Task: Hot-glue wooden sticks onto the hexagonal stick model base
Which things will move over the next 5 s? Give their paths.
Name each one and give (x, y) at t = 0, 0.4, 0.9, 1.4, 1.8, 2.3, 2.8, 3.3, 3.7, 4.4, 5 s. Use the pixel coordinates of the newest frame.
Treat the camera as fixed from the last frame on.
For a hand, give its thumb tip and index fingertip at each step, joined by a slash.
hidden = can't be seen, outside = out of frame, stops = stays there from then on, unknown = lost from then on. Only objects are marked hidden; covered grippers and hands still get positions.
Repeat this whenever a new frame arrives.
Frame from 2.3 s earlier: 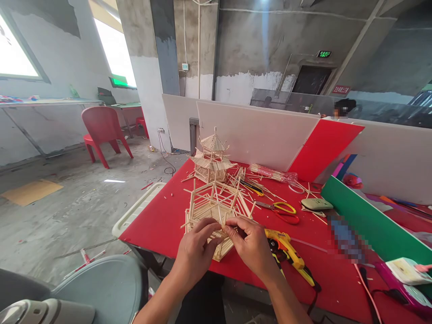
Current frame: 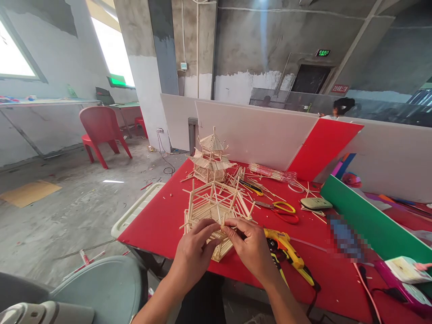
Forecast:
left hand: (217, 237)/(223, 230) (218, 238)/(222, 226) (206, 243)/(212, 236) (215, 268)/(219, 267) (211, 274)/(216, 272) (211, 277)/(217, 273) (215, 266)/(218, 266) (216, 262)/(217, 261) (206, 264)/(208, 261) (197, 250)/(190, 235) (202, 258)/(196, 242)
right hand: (225, 227)/(221, 226) (225, 228)/(221, 224) (252, 242)/(247, 235) (238, 264)/(233, 261) (238, 262)/(233, 260) (238, 261)/(233, 261) (240, 260)/(233, 263) (242, 259)/(235, 263) (243, 260)/(235, 262) (235, 267)/(230, 248) (238, 262)/(232, 243)

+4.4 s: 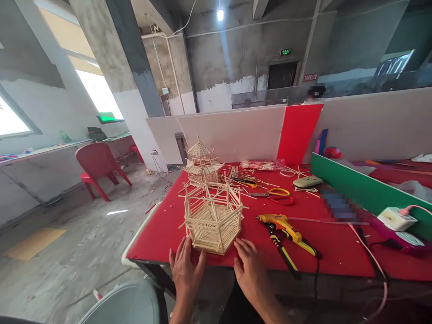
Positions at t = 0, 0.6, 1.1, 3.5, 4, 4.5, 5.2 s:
hexagonal wooden stick model base: (213, 219) (215, 217) (219, 217) (221, 216) stops
left hand: (202, 250)/(193, 238) (207, 256)/(200, 243) (212, 260)/(205, 243) unknown
right hand: (240, 257)/(232, 241) (242, 252)/(234, 237) (246, 245)/(239, 233) (246, 247)/(241, 236) (248, 247)/(242, 231) (248, 246)/(243, 231) (289, 224)/(290, 221)

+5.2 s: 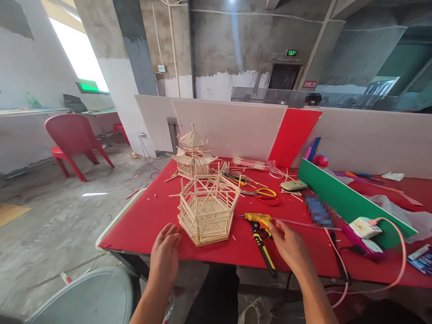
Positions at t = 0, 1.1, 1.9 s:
yellow hot glue gun: (263, 221) (266, 220) (277, 223)
left hand: (176, 233)/(173, 225) (177, 228)/(179, 225) (193, 219)/(188, 216)
right hand: (272, 225)/(273, 222) (271, 228)/(268, 222) (282, 240)/(280, 230)

